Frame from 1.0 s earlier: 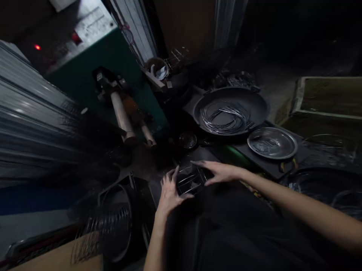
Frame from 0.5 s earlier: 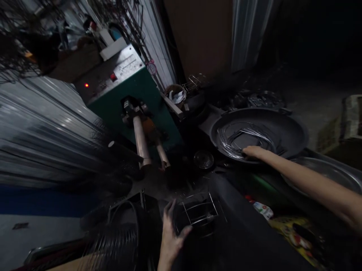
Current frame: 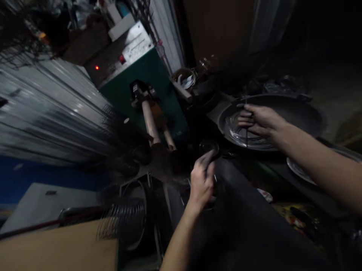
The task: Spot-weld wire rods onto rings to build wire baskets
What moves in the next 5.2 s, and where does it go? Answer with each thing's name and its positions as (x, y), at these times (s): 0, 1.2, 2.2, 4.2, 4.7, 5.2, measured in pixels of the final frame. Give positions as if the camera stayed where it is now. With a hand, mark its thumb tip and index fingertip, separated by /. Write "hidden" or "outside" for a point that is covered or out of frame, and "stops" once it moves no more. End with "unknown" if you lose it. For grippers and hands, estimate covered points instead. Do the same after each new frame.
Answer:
wire basket frame: (198, 194) (189, 183) (175, 168) (180, 164) stops
short wire rod: (247, 128) (182, 158) (171, 163) hidden hidden hidden
left hand: (213, 162)/(215, 152) (186, 183)/(168, 169) (177, 171)/(163, 162) (160, 211)/(143, 207) (181, 193)/(175, 183) (216, 165)/(217, 155)
right hand: (240, 108)/(244, 112) (174, 153)/(175, 154) (173, 147)/(170, 147) unknown

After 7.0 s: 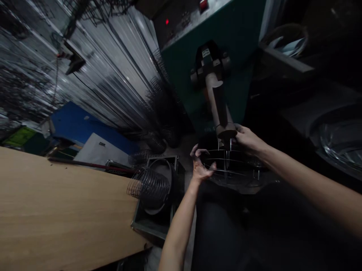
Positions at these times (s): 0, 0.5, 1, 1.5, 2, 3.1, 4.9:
wire basket frame: (229, 164) (226, 162) (227, 164) (258, 180) (272, 219) (256, 219) (237, 161)
right hand: (223, 127)/(229, 129) (219, 128)/(227, 130) (221, 126)/(222, 127) (257, 155)/(263, 147) (261, 163)/(251, 161) (240, 210)/(245, 212) unknown

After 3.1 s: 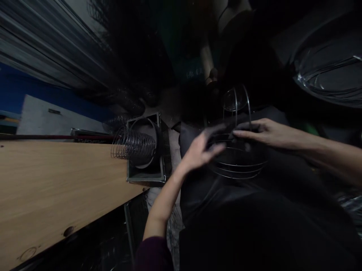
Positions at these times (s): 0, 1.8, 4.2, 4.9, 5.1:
wire basket frame: (238, 143) (222, 94) hidden (263, 131) (250, 171)
left hand: (230, 148)/(229, 130) (215, 103)/(199, 84) (210, 121)/(206, 94) (231, 93)/(227, 108) (220, 115)/(219, 123)

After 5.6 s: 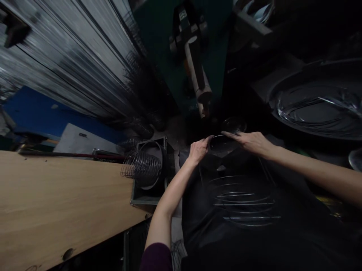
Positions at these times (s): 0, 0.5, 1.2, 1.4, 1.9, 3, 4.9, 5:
wire basket frame: (238, 187) (233, 180) (231, 169) (232, 171) (235, 169) (229, 163) (214, 135) (211, 133)
left hand: (208, 142)/(213, 135) (201, 130)/(205, 127) (198, 122)/(202, 119) (197, 122)/(202, 119) (201, 121)/(201, 121) (197, 121)/(198, 122) (185, 139)/(189, 145) (184, 139)/(188, 145)
right hand: (236, 137)/(222, 130) (228, 126)/(214, 122) (227, 117)/(212, 113) (226, 117)/(212, 113) (224, 117)/(214, 113) (230, 114)/(227, 121) (329, 139)/(324, 144) (278, 136)/(276, 136)

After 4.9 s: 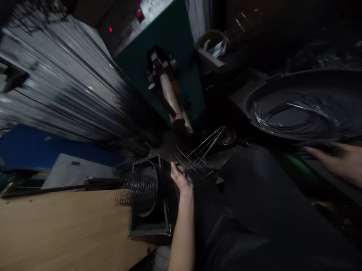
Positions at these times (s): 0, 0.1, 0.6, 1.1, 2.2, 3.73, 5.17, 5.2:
wire basket frame: (198, 154) (195, 153) (186, 153) (183, 153) (182, 154) (185, 161) (187, 153) (186, 153)
thin wire rod: hidden (249, 148) (196, 143) (193, 141) (190, 138) hidden hidden hidden
left hand: (171, 161)/(177, 166) (170, 162)/(176, 166) (162, 162)/(170, 168) (161, 160)/(169, 165) (158, 157)/(166, 161) (190, 189)/(189, 186) (166, 162)/(173, 165) (166, 162)/(173, 165)
right hand: (301, 147)/(300, 152) (255, 150)/(254, 149) (195, 144)/(199, 145) (193, 143)/(195, 143) (192, 141)/(191, 139) (189, 160)/(189, 162) (246, 147)/(246, 148) (246, 147)/(246, 148)

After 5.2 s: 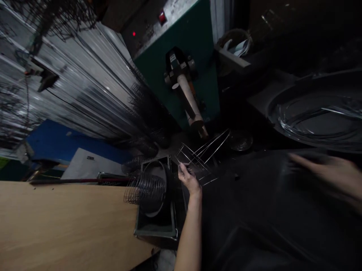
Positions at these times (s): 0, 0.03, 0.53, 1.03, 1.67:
thin wire rod: (269, 152) (269, 152) (209, 141) stops
left hand: (180, 163)/(187, 167) (180, 163)/(187, 167) (176, 164)/(184, 167) (176, 161)/(183, 165) (175, 158)/(182, 163)
right hand: (273, 154)/(273, 155) (273, 154)/(273, 155) (209, 144)/(212, 145) stops

